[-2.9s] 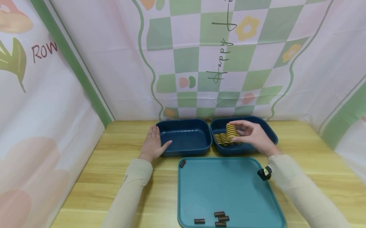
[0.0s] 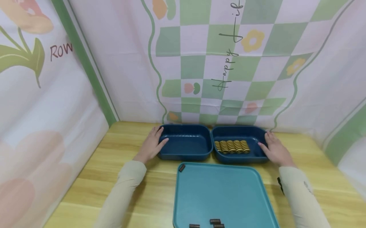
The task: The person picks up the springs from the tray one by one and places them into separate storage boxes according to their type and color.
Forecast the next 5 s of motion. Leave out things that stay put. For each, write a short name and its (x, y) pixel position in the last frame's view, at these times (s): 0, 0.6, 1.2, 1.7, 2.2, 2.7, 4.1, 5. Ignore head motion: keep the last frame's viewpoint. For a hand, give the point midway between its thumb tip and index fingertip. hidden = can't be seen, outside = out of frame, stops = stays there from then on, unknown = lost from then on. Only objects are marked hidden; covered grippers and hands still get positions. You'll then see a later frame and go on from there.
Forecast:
small brown spring: (182, 168) (181, 169) hidden hidden hidden (193, 166) (187, 145) (177, 142)
left hand: (173, 133) (189, 169) (191, 167) (193, 168) (193, 168) (201, 167) (195, 145) (186, 144)

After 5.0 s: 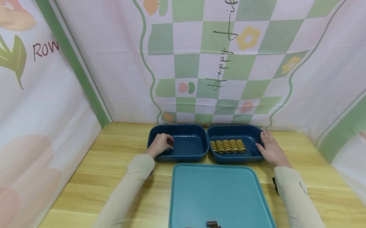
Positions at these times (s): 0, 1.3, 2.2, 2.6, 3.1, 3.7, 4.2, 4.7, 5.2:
left hand: (181, 145) (182, 144) (199, 168) (207, 224) outside outside outside outside outside

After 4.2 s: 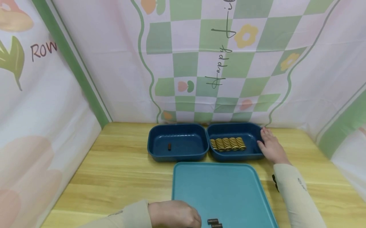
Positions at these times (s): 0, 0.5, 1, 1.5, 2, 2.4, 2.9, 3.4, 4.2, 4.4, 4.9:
small brown spring: hidden hidden (198, 225) (201, 212) (199, 198) (198, 193) (195, 186) (192, 181) (187, 167) (185, 165) (182, 159)
left hand: outside outside (208, 227) (210, 212) (208, 199) (206, 193) (203, 185) (200, 179) (195, 167) (194, 165) (190, 159)

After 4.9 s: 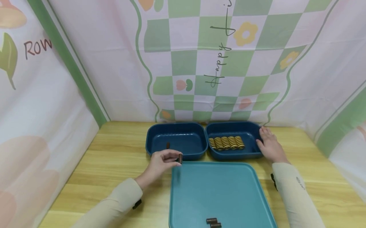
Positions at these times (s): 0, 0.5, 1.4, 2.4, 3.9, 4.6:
small brown spring: (181, 159) (173, 147) (174, 145) hidden hidden (170, 147)
left hand: (188, 159) (181, 148) (183, 145) (182, 147) (205, 152) (220, 197)

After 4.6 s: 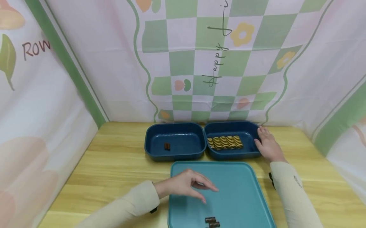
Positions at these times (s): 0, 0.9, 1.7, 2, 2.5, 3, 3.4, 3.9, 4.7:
small brown spring: (210, 220) (210, 220) (211, 220) (211, 220) (212, 221) (212, 220) (213, 214) (213, 196) (203, 170)
left hand: (218, 196) (222, 218) (221, 220) (221, 220) (222, 221) (222, 220) (223, 215) (222, 196) (210, 169)

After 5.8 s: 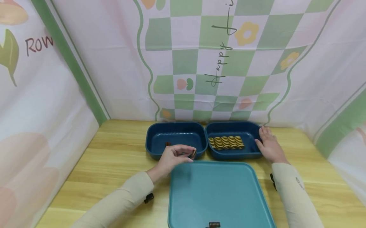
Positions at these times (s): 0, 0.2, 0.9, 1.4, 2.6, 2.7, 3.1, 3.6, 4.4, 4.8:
small brown spring: (193, 155) (190, 151) (174, 141) (169, 142) hidden hidden hidden hidden (164, 145) (164, 145)
left hand: (201, 155) (198, 151) (183, 141) (178, 143) (172, 144) (173, 144) (174, 141) (183, 139) (211, 175) (219, 194)

